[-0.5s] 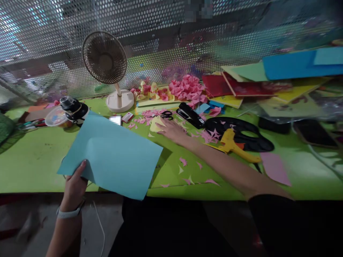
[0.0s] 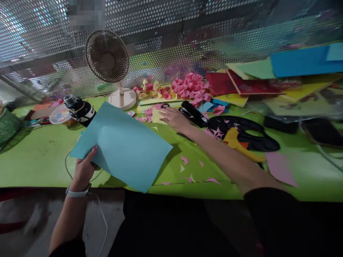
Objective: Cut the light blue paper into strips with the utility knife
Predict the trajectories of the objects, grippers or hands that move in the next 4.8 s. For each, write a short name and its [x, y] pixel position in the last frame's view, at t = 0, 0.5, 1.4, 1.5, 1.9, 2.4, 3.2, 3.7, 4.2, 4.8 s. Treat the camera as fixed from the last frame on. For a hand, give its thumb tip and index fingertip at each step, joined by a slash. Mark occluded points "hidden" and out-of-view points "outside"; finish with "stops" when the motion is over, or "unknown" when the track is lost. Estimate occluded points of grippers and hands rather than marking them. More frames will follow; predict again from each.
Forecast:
light blue paper sheet: hidden [175, 173] [160, 153] [159, 152] [159, 150] [158, 150] stops
right hand: [160, 119]/[157, 113] [178, 128]/[173, 127] [178, 152]/[178, 146] [176, 151]/[178, 137] [176, 147]/[176, 135] [170, 172]/[163, 153] [169, 172]/[162, 154] [169, 172]/[162, 152] [168, 171]/[163, 153] [171, 167]/[162, 153]

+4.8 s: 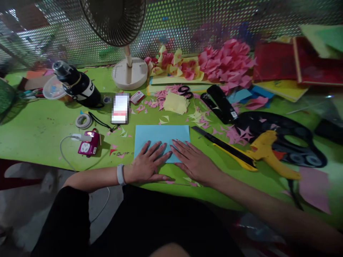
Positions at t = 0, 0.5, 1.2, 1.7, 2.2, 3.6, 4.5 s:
light blue paper sheet: [162, 141] [162, 142] [162, 132] [161, 131] [161, 131] [161, 125] [162, 124]
left hand: [167, 182]/[171, 153] [165, 188]/[170, 152] [143, 171]/[149, 143] [155, 147]/[150, 151] [156, 151]/[148, 152] [139, 137]/[126, 141] [161, 128]/[157, 108]
right hand: [175, 163]/[168, 147] [170, 180]/[170, 150] [178, 159]/[178, 134] [150, 147]/[163, 146] [161, 152]/[176, 148] [179, 146]/[193, 143] unknown

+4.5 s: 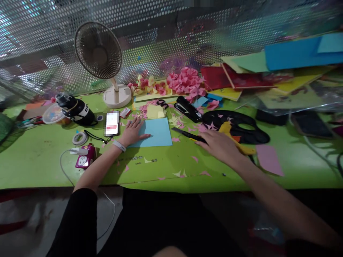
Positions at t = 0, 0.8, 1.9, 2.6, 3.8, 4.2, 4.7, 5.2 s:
light blue paper sheet: [151, 133] [151, 135] [148, 145] [149, 145] [149, 135] stops
yellow and black utility knife: hidden [189, 131] [190, 131] [188, 137] [186, 137] [186, 137] [189, 142] [186, 145]
left hand: [150, 136]/[144, 120] [150, 138]/[146, 124] [145, 132]/[146, 132] [145, 132]/[146, 132] [143, 123]/[144, 120] [153, 147]/[154, 135] stops

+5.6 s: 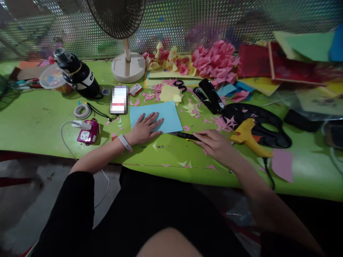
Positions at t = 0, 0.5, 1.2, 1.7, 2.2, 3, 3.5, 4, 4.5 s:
light blue paper sheet: [156, 119] [156, 119] [155, 120] [156, 120] [157, 121] [155, 122] [155, 125] [156, 126] [157, 127]
yellow and black utility knife: [193, 137] [186, 137] [179, 140] [167, 139] [161, 142] [207, 122] [214, 128] stops
left hand: [160, 132]/[163, 120] [159, 130]/[163, 118] [145, 127]/[152, 118] [146, 128]/[152, 118] [146, 128]/[152, 119] [143, 129]/[151, 121] [144, 140]/[151, 124] [143, 125]/[137, 132] [158, 146]/[163, 127]
right hand: [197, 141]/[187, 134] [191, 142]/[183, 135] [184, 144]/[174, 136] [174, 144]/[166, 138] [168, 145]/[158, 139] [210, 127]/[210, 119] [170, 141]/[163, 133] [175, 134]/[172, 127] [174, 121]/[176, 127]

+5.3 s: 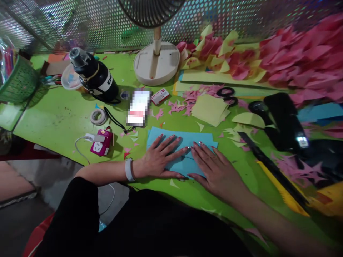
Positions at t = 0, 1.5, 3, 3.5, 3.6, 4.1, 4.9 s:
left hand: [181, 181]/[187, 149] [180, 178]/[187, 149] [156, 173]/[159, 140] [156, 175]/[159, 139] [156, 175]/[159, 139] [155, 173]/[159, 139] [191, 159]/[173, 158]
right hand: [189, 172]/[192, 151] [186, 170]/[191, 147] [203, 180]/[210, 154] [158, 149]/[173, 153] [154, 149]/[169, 151] [190, 158]/[207, 165] [183, 158]/[204, 163]

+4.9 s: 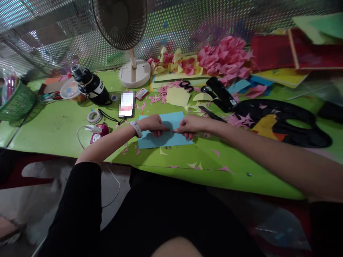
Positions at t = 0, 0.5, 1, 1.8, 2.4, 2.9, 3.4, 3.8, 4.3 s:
yellow and black utility knife: [212, 115] [212, 115] [212, 115] [212, 115] [221, 121] [209, 125] [206, 127] [208, 131] [201, 134]
left hand: [173, 132]/[160, 135] [148, 133]/[136, 136] [154, 126]/[151, 118] [162, 119]/[161, 119] [160, 120]/[161, 122] [163, 124]/[167, 115] [168, 142]/[174, 123] [168, 142]/[174, 123] [168, 143]/[173, 119]
right hand: [168, 135]/[183, 134] [170, 135]/[183, 135] [177, 124]/[183, 118] [188, 112]/[184, 110] [222, 125]/[214, 118] [210, 127]/[203, 122] [209, 127]/[201, 125] [212, 132]/[202, 128] [206, 138]/[196, 132]

